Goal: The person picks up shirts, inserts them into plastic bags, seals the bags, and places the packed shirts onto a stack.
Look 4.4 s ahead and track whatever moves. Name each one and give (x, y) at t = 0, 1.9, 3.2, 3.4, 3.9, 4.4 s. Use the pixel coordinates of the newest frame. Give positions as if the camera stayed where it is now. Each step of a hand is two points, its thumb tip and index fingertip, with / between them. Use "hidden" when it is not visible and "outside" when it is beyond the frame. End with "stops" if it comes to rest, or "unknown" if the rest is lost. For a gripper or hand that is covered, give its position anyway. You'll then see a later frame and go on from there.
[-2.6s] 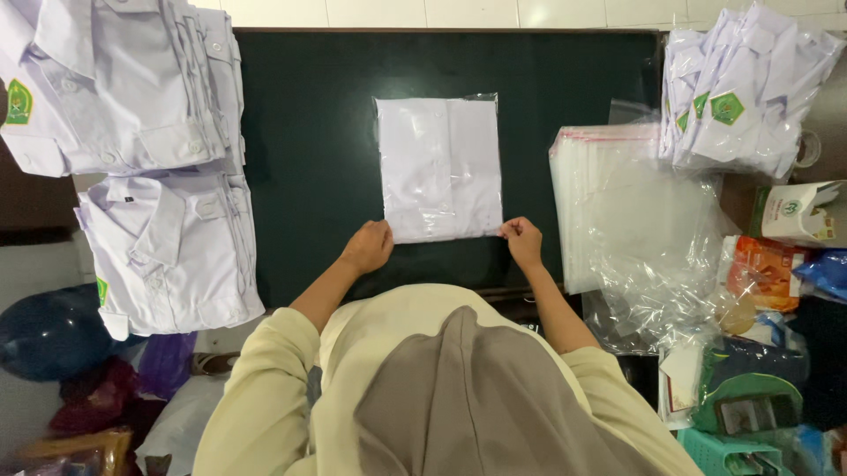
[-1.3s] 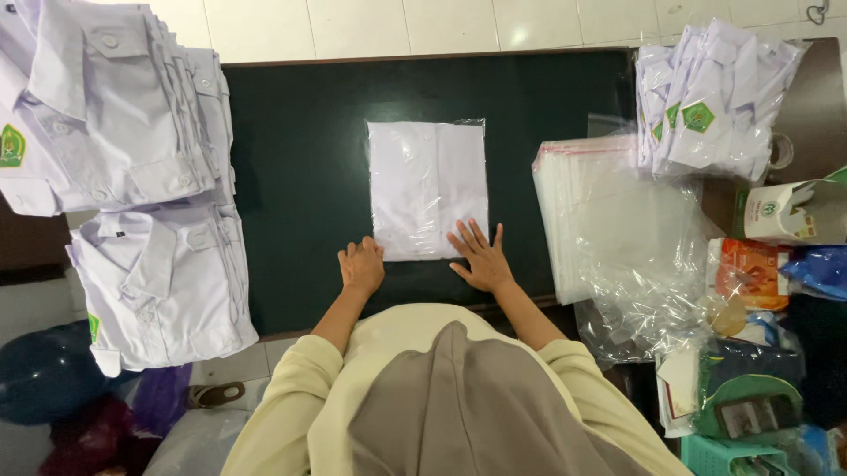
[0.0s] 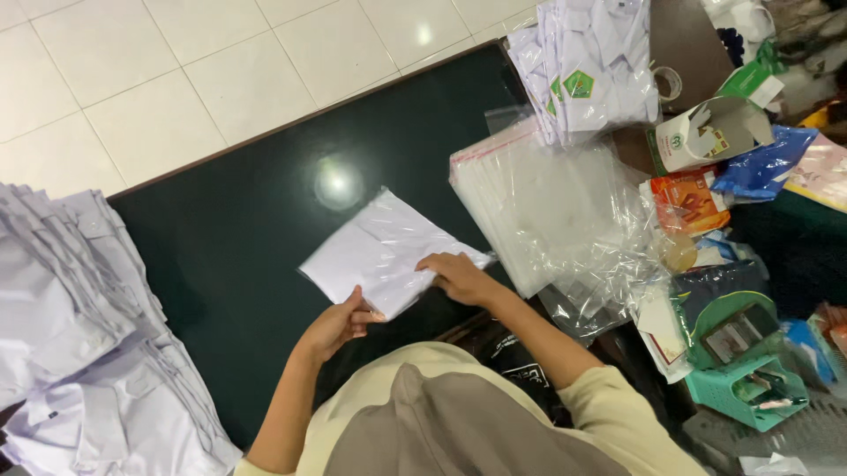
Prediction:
white shirt packed in clear bag: (390, 254) hidden (608, 82) stops
folded white shirt with green badge: (119, 423) (119, 423) (289, 373) (310, 338) (384, 282) (383, 284)
left hand: (365, 295)/(378, 317) (252, 396)/(192, 394) (348, 391)/(343, 376) (310, 385)/(281, 379) (359, 340)/(334, 320) (313, 368)/(311, 355)

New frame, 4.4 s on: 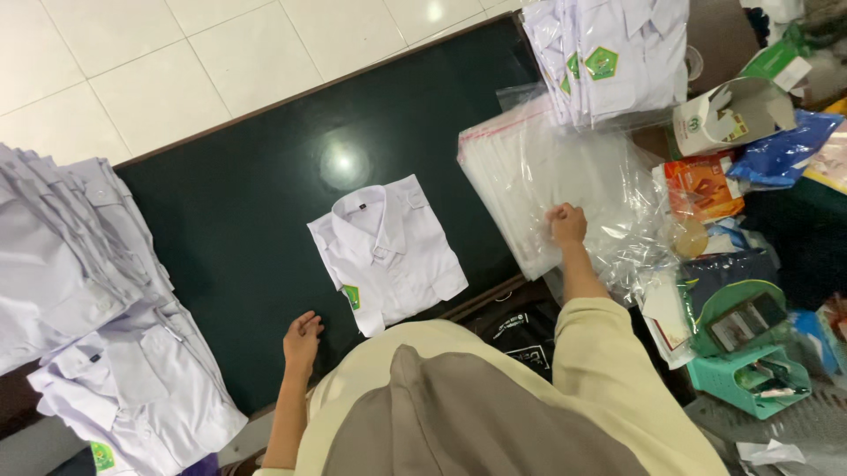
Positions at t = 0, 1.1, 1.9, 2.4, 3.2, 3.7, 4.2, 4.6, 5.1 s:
clear plastic bag: (549, 185) (540, 188) (353, 267) (357, 273) (346, 266) (314, 270) (319, 261) (307, 261) (319, 239)
left hand: (316, 333)/(313, 320) (316, 330)/(315, 319) (307, 305)/(308, 315) (298, 295)/(294, 289) (282, 299)/(252, 291) (359, 293)/(361, 285) (343, 292)/(350, 281) (382, 311)/(343, 268) (317, 332)/(319, 305)
right hand: (554, 218)/(553, 217) (508, 198)/(513, 206) (417, 244)/(440, 221) (417, 253)/(427, 245) (396, 258)/(408, 251) (373, 277)/(375, 272) (367, 278)/(374, 276) (356, 276)/(353, 271) (400, 260)/(402, 249)

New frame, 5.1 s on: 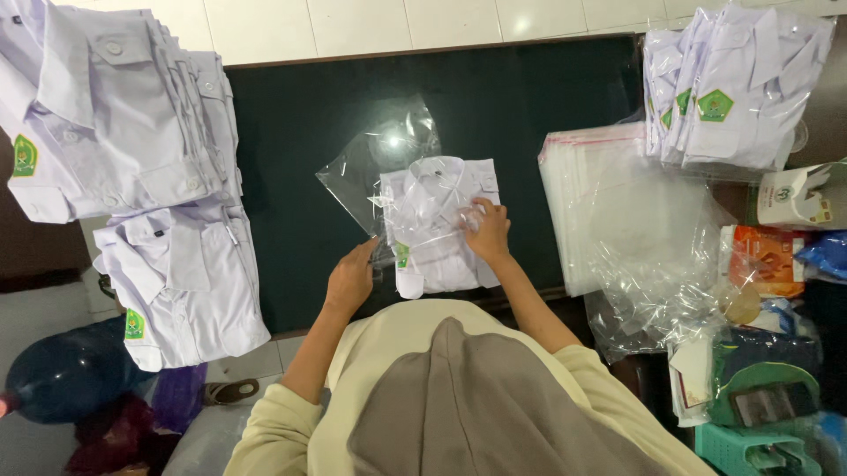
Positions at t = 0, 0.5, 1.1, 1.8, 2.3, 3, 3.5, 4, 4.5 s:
folded white shirt with green badge: (442, 225) (438, 226) (500, 226) (493, 227) (475, 233) (510, 243) (520, 251) (474, 251) (480, 246)
clear plastic bag: (394, 185) (383, 173) (338, 208) (341, 201) (341, 201) (344, 206) (340, 206) (386, 191) (392, 194)
left hand: (365, 271)/(376, 246) (394, 264)/(398, 243) (367, 310)/(351, 276) (472, 229)/(435, 225) (472, 241)/(450, 237) (374, 313)/(400, 266) (376, 250)/(376, 233) (421, 208)/(424, 197) (440, 230)/(441, 205)
right hand: (462, 230)/(467, 220) (455, 219)/(483, 212) (507, 222)/(544, 194) (500, 232)/(534, 209) (465, 272)/(486, 222) (501, 250)/(527, 227) (521, 254)/(530, 233) (480, 267)/(476, 235) (476, 259)/(479, 223)

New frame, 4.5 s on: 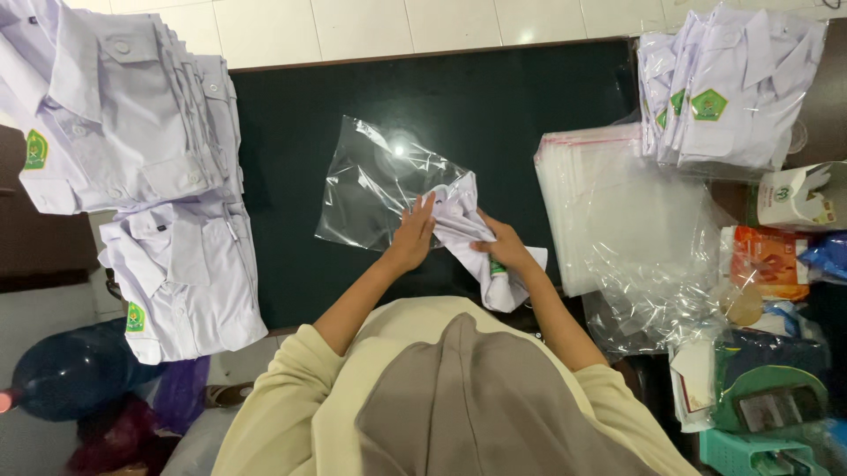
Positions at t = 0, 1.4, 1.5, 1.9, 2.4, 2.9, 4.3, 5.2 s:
folded white shirt with green badge: (476, 241) (483, 238) (480, 238) (466, 214) (479, 230) (481, 226) (553, 188) (488, 173)
clear plastic bag: (389, 188) (387, 202) (393, 195) (448, 162) (486, 190) (487, 188) (561, 164) (478, 159)
left hand: (434, 222)/(436, 198) (448, 227)/(448, 200) (459, 232)/(459, 202) (500, 267)/(516, 241) (465, 229)/(439, 194) (485, 245)/(470, 226) (544, 284)/(490, 198) (448, 243)/(440, 229)
right hand: (471, 253)/(475, 217) (485, 254)/(461, 234) (479, 257)/(458, 237) (474, 230)/(490, 210) (468, 239)/(483, 247) (477, 240)/(489, 237) (534, 213)/(514, 194) (495, 196)/(511, 176)

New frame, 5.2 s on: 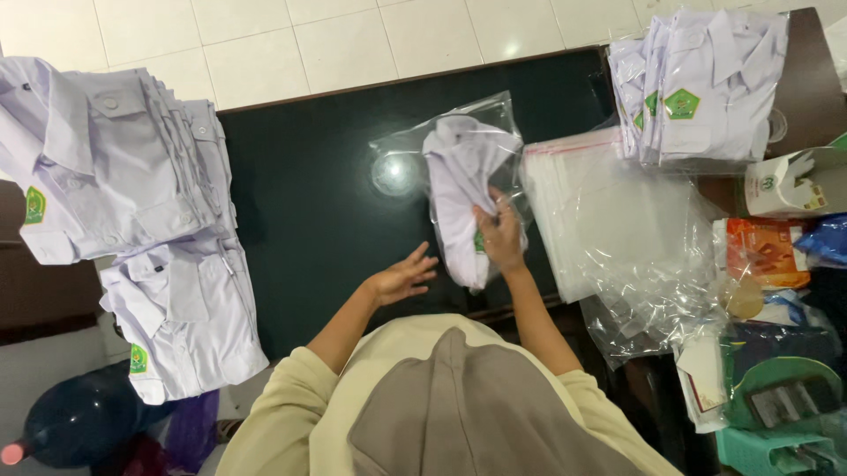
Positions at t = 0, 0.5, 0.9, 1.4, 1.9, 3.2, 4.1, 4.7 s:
folded white shirt with green badge: (470, 196) (439, 219) (444, 223) (435, 222) (432, 216) (421, 193) (410, 189) (418, 199)
clear plastic bag: (461, 182) (435, 211) (440, 217) (433, 220) (431, 215) (420, 195) (408, 188) (418, 199)
left hand: (435, 266)/(430, 253) (433, 249)/(422, 258) (428, 250)/(424, 264) (431, 268)/(398, 257) (428, 269)/(399, 264) (391, 250)/(381, 257) (429, 233)/(408, 235) (420, 265)/(397, 245)
right hand: (479, 217)/(493, 196) (459, 225)/(462, 198) (436, 249)/(430, 222) (427, 291)/(411, 257) (452, 271)/(428, 250) (410, 277)/(381, 236) (412, 265)/(424, 221) (438, 268)/(426, 270)

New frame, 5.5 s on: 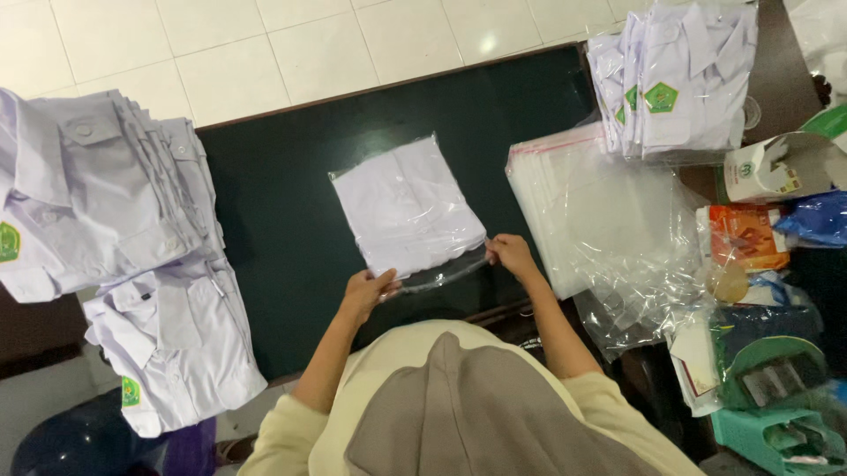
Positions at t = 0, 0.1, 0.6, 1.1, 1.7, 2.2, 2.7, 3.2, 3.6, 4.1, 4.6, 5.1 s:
folded white shirt with green badge: (406, 208) (413, 224) (394, 215) (380, 215) (380, 215) (382, 219) (390, 217) (388, 256) (382, 252) stops
clear plastic bag: (408, 213) (415, 228) (395, 221) (382, 220) (378, 225) (381, 218) (389, 216) (388, 255) (382, 251) stops
left hand: (395, 279)/(384, 282) (380, 284)/(369, 286) (327, 245)/(323, 246) (356, 313)/(342, 302) (352, 316)/(352, 316) (356, 300)/(352, 303) (359, 290)/(353, 292) (349, 322)/(344, 319) (404, 318)/(415, 293) (393, 319)/(412, 294) (399, 315)/(408, 290) (401, 314)/(411, 290)
right hand: (487, 250)/(487, 258) (497, 254)/(499, 264) (484, 204)/(493, 217) (461, 273)/(465, 282) (443, 282)/(446, 284) (449, 260)/(453, 261) (455, 264)/(458, 252) (451, 305)/(456, 295) (448, 301)/(454, 290) (388, 328)/(364, 328) (448, 290)/(430, 278) (425, 340)/(395, 328)

